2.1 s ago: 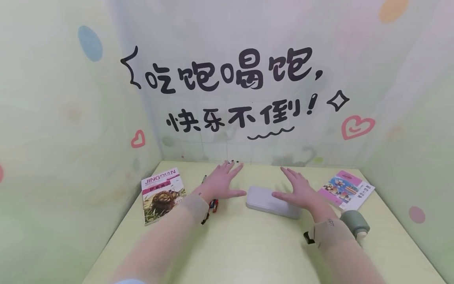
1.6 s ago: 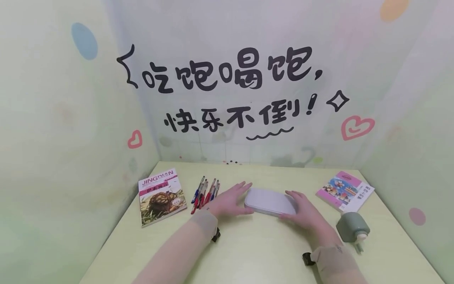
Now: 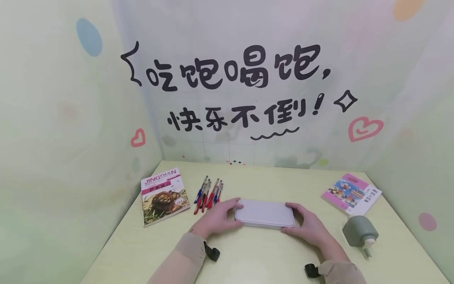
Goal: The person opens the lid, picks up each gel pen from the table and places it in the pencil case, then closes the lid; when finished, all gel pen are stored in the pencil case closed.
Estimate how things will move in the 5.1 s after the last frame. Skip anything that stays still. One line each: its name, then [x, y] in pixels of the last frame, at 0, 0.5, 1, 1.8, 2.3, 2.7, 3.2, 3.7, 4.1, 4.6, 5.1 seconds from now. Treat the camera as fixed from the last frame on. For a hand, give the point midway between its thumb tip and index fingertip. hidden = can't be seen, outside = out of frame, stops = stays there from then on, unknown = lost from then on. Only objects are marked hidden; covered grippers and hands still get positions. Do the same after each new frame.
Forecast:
blue gel pen: [201, 190] [201, 190] [201, 190] [201, 190] [201, 190] [201, 190] [203, 188] [202, 188] [204, 188] [230, 183] [258, 198]
left hand: [244, 217] [244, 216] [245, 209] [241, 201] [238, 194] [204, 191] [198, 200] [198, 202] [200, 199] [226, 191] [249, 205]

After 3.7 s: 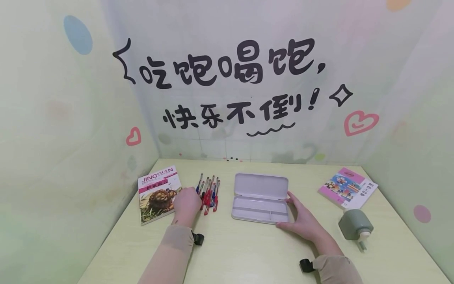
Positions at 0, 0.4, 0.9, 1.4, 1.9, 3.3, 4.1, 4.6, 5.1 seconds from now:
blue gel pen: [199, 186] [200, 185] [226, 180] [255, 195] [260, 207] [257, 209] stops
red gel pen: [197, 198] [197, 198] [197, 198] [197, 198] [197, 198] hidden [202, 191] stops
left hand: [195, 200] [197, 197] [222, 188] [245, 202] [248, 208] [221, 191] [198, 202] [199, 204] [201, 206]

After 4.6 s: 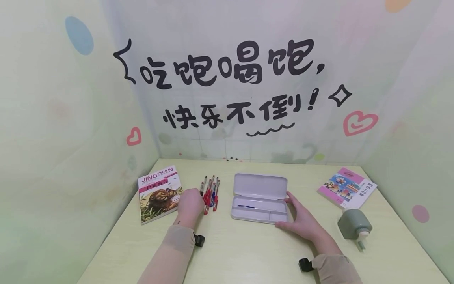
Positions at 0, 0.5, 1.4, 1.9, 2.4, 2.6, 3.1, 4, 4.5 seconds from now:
red gel pen: [201, 191] [202, 190] [220, 187] [248, 198] [258, 204] [260, 205] [255, 206] stops
left hand: [198, 204] [200, 206] [221, 192] [246, 203] [255, 207] [257, 208] [254, 202] [204, 190] [201, 198]

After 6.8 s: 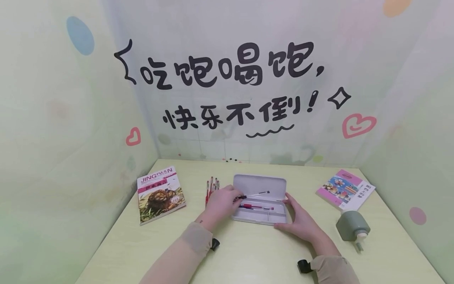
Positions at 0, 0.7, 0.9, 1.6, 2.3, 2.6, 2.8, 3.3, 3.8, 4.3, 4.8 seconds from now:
black gel pen: [252, 195] [259, 208] stops
red gel pen: [208, 196] [208, 196] [208, 196] [208, 196] [208, 196] [207, 194] [209, 194] [208, 195] [208, 194] [217, 188] [246, 194]
left hand: [244, 200] [252, 210] [252, 209] [246, 202] [210, 191] [208, 198] [208, 203] [209, 206] [208, 205] [218, 198] [243, 201]

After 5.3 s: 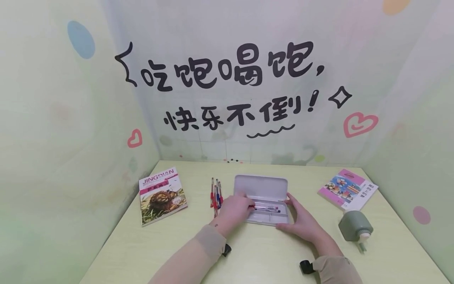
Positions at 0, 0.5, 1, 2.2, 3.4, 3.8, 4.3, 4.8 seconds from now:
red gel pen: [212, 193] [212, 193] [212, 193] [212, 192] [216, 185] [234, 182] [261, 198] [262, 205]
left hand: [255, 210] [256, 210] [253, 204] [212, 199] [214, 193] [229, 190] [249, 202] [251, 205]

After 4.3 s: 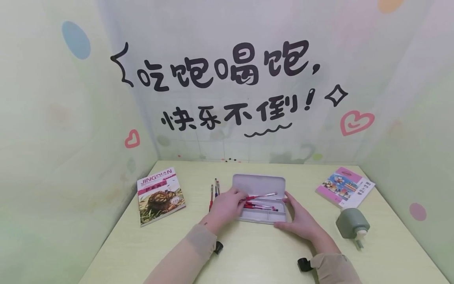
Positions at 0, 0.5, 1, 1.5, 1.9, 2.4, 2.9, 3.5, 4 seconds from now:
red gel pen: [211, 199] [211, 199] [211, 199] [212, 198] [212, 198] [211, 198] [211, 197] [228, 186] [261, 200]
left hand: [247, 201] [249, 204] [245, 203] [222, 195] [213, 198] [211, 205] [211, 204] [229, 191] [254, 202]

